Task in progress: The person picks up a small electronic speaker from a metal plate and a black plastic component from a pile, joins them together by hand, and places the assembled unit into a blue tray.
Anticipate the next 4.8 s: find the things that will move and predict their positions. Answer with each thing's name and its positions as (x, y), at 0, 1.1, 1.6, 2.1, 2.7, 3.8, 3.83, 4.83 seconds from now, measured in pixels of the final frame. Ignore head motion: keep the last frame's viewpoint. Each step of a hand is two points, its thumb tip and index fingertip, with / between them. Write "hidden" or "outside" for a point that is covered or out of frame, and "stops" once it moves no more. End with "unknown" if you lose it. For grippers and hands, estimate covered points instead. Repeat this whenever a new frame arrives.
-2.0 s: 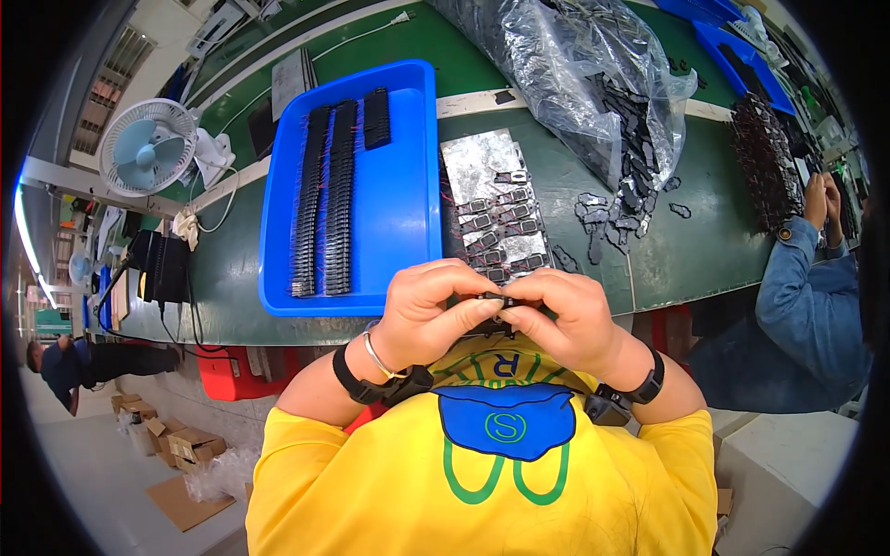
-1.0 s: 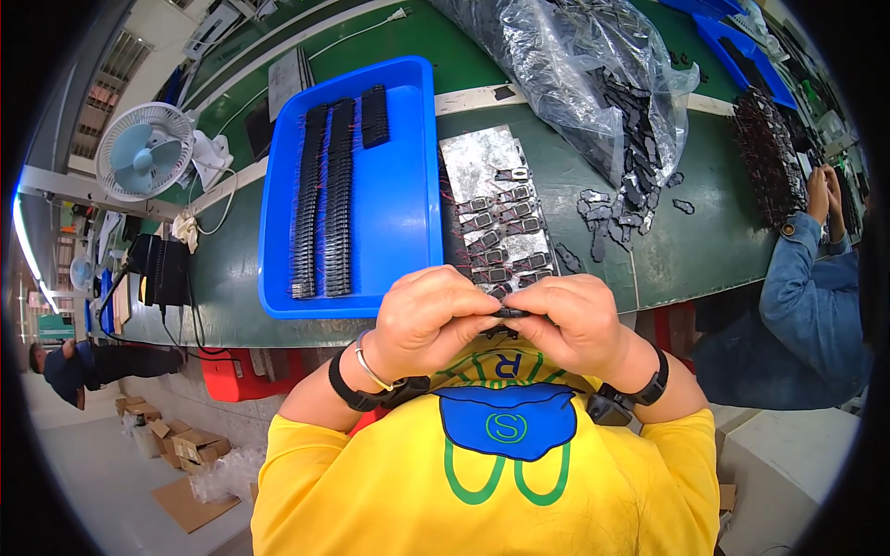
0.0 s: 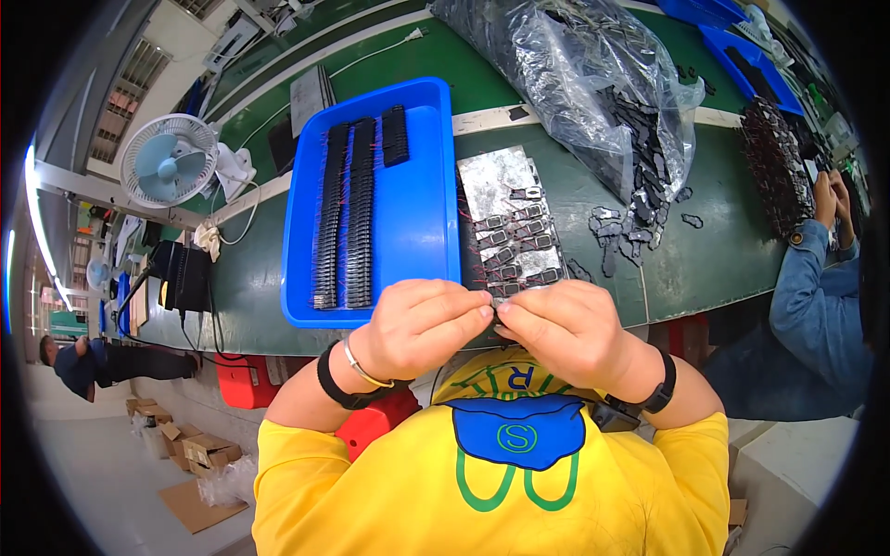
black speaker unit with cover: (496, 309) (396, 165) stops
small wired speaker: (491, 222) (491, 222) (491, 222) (486, 225) (499, 289) (518, 294) stops
left hand: (476, 314)/(483, 312) (389, 173)/(384, 162) (448, 257)/(449, 244) (470, 313)/(471, 297) (491, 293)/(498, 278) (496, 298)/(499, 282) (495, 295)/(499, 281) (496, 287)/(502, 296)
right hand: (509, 329)/(512, 312) (584, 306)/(586, 290) (543, 248)/(540, 234) (501, 228)/(500, 207) (507, 314)/(511, 283) (533, 315)/(533, 294) (534, 315)/(533, 295) (541, 319)/(534, 300)

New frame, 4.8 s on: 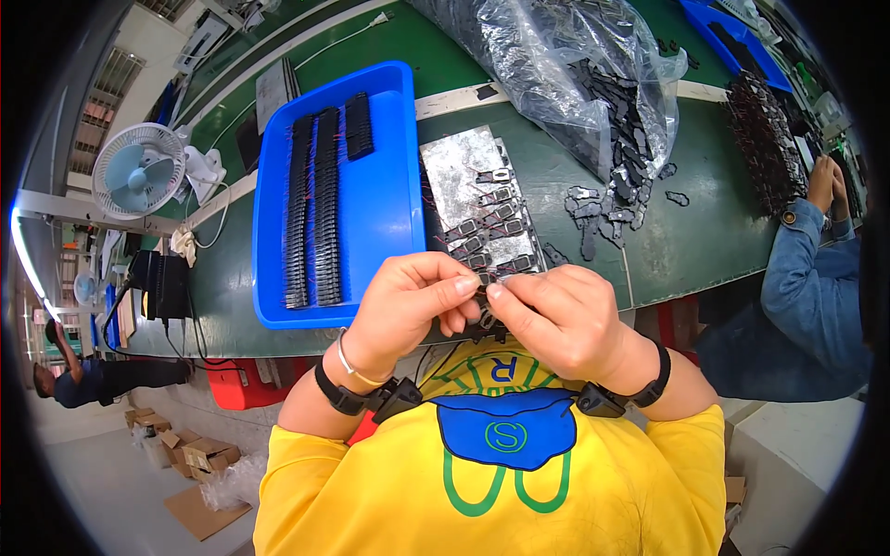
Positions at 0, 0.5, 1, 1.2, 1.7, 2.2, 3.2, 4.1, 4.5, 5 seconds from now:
small wired speaker: (485, 284) (473, 300) (471, 308) (464, 301) (491, 276) (481, 282) (481, 288) (469, 310) (472, 309) (463, 289)
black plastic cover: (588, 243) (588, 243) (586, 246) (593, 242) (507, 287) (487, 283) (482, 286) (472, 309) (473, 309) (466, 291)
left hand: (461, 278)/(470, 286) (435, 279)/(444, 285) (430, 284)/(438, 288) (428, 279)/(437, 284) (460, 262)/(469, 265) (467, 269)/(478, 272) (483, 298)/(484, 281) (454, 318)/(453, 296) (458, 315)/(461, 297) (443, 294)/(448, 278)
right hand: (511, 310)/(502, 291) (568, 274)/(583, 246) (589, 254)/(598, 243) (594, 255)/(600, 242) (528, 293)/(524, 271) (512, 296)/(504, 271) (509, 293)/(505, 271) (492, 327)/(482, 294) (486, 322)/(489, 300) (477, 314)/(479, 283)

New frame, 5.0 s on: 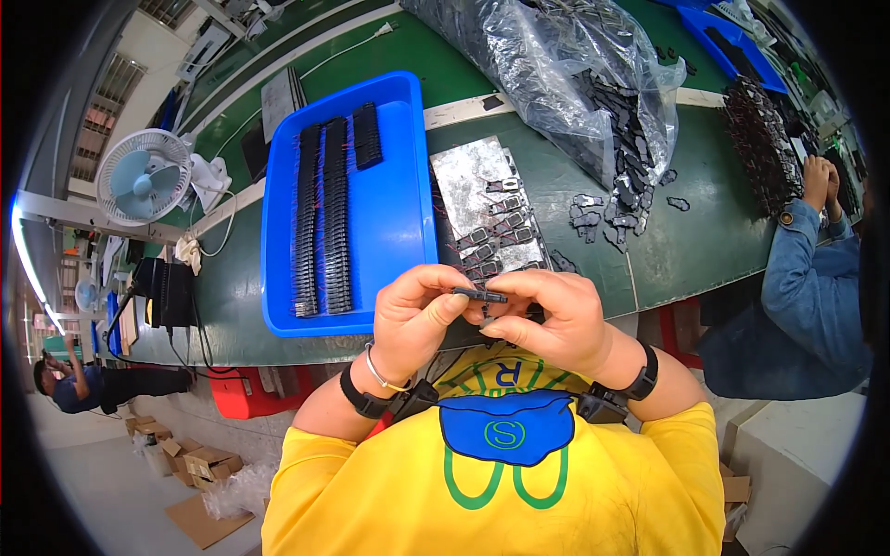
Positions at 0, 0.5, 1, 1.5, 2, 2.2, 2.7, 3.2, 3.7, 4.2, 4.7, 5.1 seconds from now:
small wired speaker: (481, 295) (484, 306) (483, 294) (371, 168) stops
small wired speaker: (474, 236) (474, 236) (474, 236) (474, 236) (474, 236) (473, 236) (465, 234) (494, 290) (508, 302) (508, 303) (493, 297) (500, 295)
black plastic cover: (484, 296) (485, 306) (485, 294) (372, 168) stops
left hand: (458, 301)/(464, 284) (475, 312)/(472, 286) (457, 300)/(460, 283) (367, 175)/(363, 163) (425, 243)/(421, 230) (447, 288)/(445, 274) (451, 279)/(446, 258) (474, 291)/(482, 270) (495, 308)/(495, 293) (492, 314)/(494, 301) (476, 308)/(476, 296) (485, 295)/(491, 287)
right hand: (492, 319)/(494, 289) (499, 316)/(506, 300) (500, 309)/(502, 282) (562, 290)/(567, 270) (506, 245)/(503, 227) (487, 238)/(481, 222) (486, 237)/(486, 221) (503, 306)/(500, 279) (513, 315)/(511, 290) (514, 320)/(511, 290) (517, 316)/(509, 299) (524, 316)/(510, 299)

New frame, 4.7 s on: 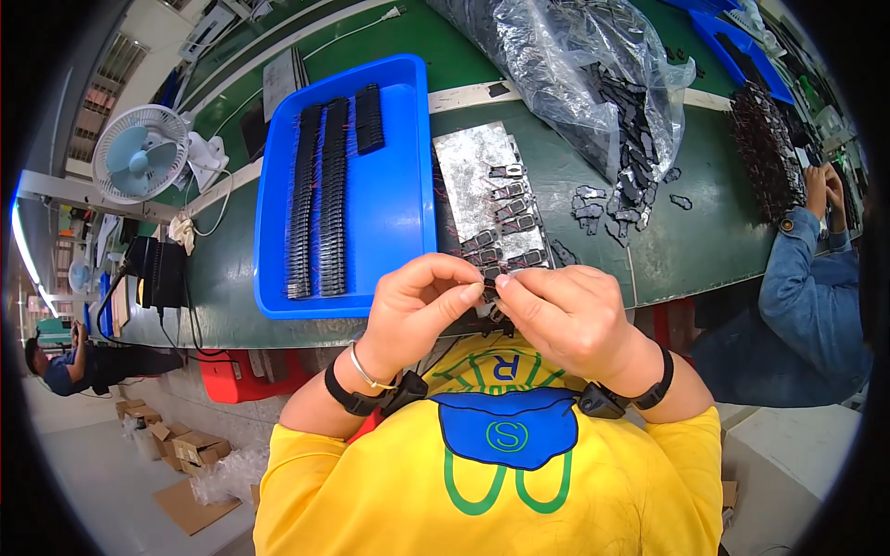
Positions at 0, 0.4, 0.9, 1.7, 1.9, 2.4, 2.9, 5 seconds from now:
small wired speaker: (492, 282) (500, 281) (498, 283) (481, 306) (477, 312) (479, 309) (481, 305) (495, 289)
black plastic cover: (616, 229) (616, 229) (616, 229) (616, 231) (614, 230) (608, 230) (601, 238) (500, 290)
left hand: (474, 293)/(475, 282) (484, 281)/(490, 273) (478, 276)/(486, 281) (442, 283)/(448, 287) (441, 288)/(446, 295) unknown
right hand: (515, 304)/(509, 286) (523, 305)/(509, 286) (530, 312)/(513, 287) (618, 243)/(620, 226) (611, 234)/(617, 227) (616, 236)/(617, 226) (612, 245)/(613, 231) (527, 306)/(524, 288)

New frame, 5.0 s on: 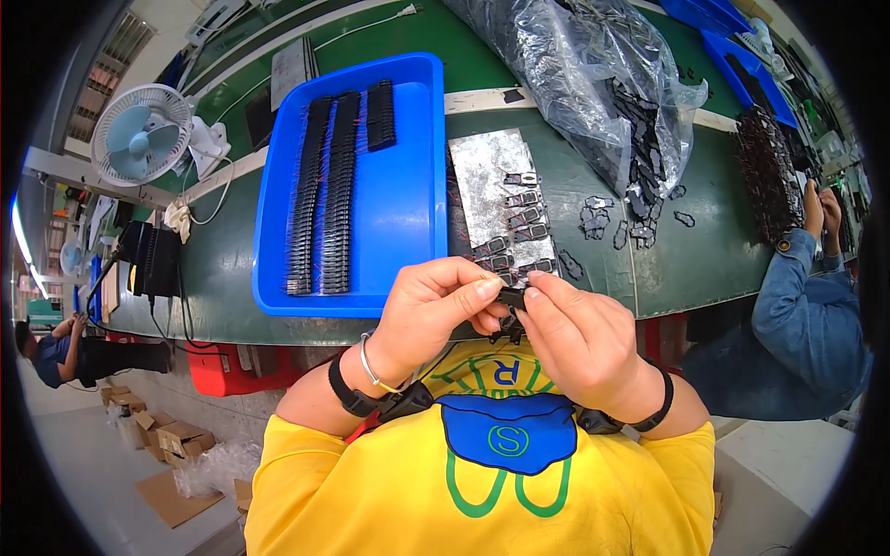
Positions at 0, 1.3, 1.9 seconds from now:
small wired speaker: (508, 296) (511, 306) (508, 315)
black plastic cover: (513, 297) (513, 306) (509, 315)
left hand: (487, 282)/(499, 285) (498, 320)/(500, 302) (485, 322)/(487, 305)
right hand: (537, 314)/(537, 296) (532, 318)/(533, 304) (517, 335)/(525, 306)

